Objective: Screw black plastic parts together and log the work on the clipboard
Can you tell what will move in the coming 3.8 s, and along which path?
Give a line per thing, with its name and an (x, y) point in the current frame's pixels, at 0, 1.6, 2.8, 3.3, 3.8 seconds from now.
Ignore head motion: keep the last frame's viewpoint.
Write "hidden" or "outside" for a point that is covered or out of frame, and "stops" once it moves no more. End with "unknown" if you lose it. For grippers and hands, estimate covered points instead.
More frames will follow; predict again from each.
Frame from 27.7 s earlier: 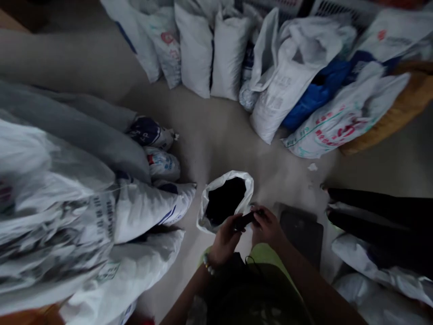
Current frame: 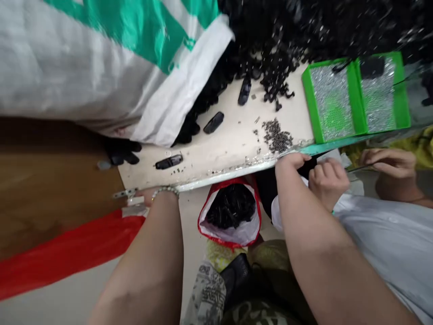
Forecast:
small white paper slip: hidden (299, 137) (299, 137) (299, 137) (242, 149)

